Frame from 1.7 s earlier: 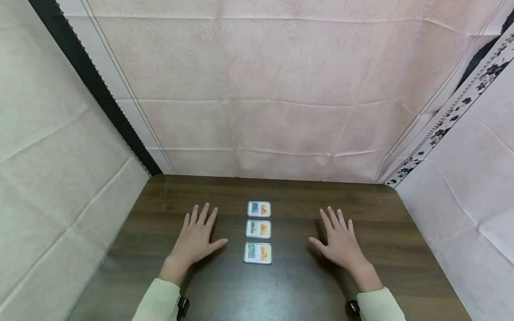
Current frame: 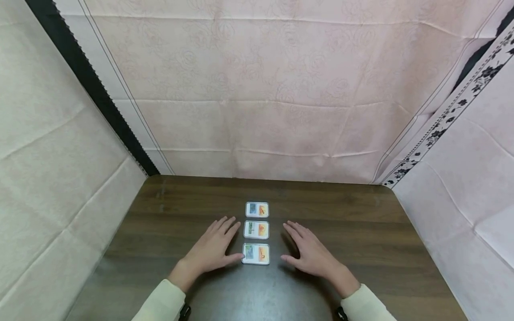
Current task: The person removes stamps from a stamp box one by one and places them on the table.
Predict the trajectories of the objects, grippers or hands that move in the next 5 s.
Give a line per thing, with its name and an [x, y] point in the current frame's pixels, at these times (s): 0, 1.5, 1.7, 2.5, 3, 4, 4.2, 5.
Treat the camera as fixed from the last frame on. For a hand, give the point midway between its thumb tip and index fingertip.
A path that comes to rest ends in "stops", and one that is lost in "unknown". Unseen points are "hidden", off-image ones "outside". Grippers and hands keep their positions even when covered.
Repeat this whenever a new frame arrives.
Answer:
left hand: [241, 239] [248, 253] stops
right hand: [281, 240] [261, 254] stops

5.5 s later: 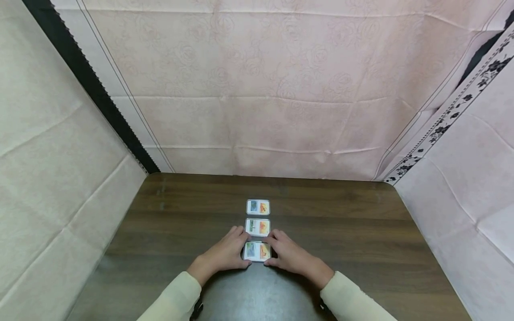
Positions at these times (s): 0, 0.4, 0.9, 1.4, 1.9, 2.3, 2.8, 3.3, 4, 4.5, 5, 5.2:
clear plastic box lid: [257, 251] [257, 251] [257, 251] [258, 250] [258, 250] [258, 250] [257, 250] [259, 250] [268, 249] [279, 249] [290, 249] [295, 248]
right hand: [261, 252] [261, 251] [261, 251] [261, 251] [261, 252] [261, 251] [261, 251] [263, 251] [271, 251] [282, 252] [293, 251] [299, 250]

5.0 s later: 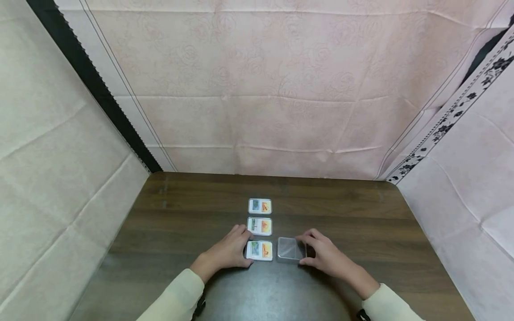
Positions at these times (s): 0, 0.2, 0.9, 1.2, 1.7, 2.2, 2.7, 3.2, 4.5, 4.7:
clear plastic box lid: [292, 248] [297, 247] [317, 250] [324, 250] [330, 253] stops
right hand: [295, 250] [301, 250] [321, 251] [327, 253] [333, 255] [334, 257] [334, 257] [334, 257] [328, 249] [324, 247]

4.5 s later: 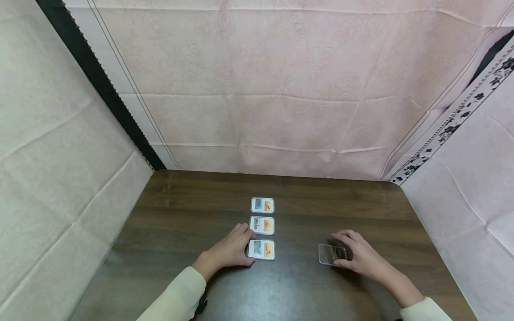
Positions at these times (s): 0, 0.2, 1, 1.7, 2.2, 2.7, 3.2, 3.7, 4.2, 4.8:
right hand: [330, 249] [326, 247] [304, 242] [287, 242] [278, 243] [270, 247] stops

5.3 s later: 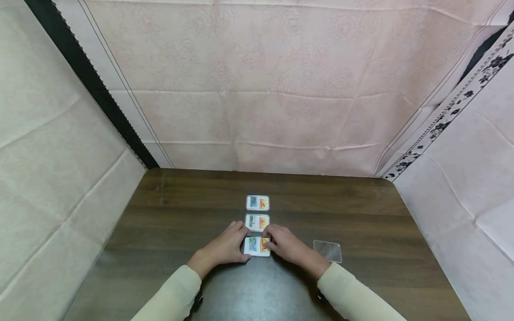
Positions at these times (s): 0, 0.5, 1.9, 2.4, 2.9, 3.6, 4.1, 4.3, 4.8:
orange stamp: [266, 243] [265, 244] [292, 241] [300, 244] [304, 246] stops
right hand: [262, 241] [264, 241] [290, 237] [298, 240] [301, 242] [301, 244] [302, 245] [302, 244] [299, 240]

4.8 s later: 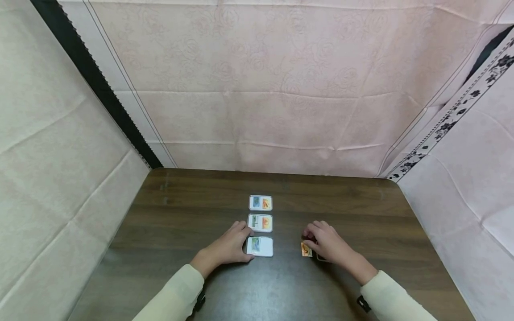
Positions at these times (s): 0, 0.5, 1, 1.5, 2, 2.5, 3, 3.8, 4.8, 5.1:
right hand: [302, 240] [290, 240] [277, 241] [266, 242] [257, 244] [255, 245] [255, 246] [255, 243] [256, 239] [260, 236]

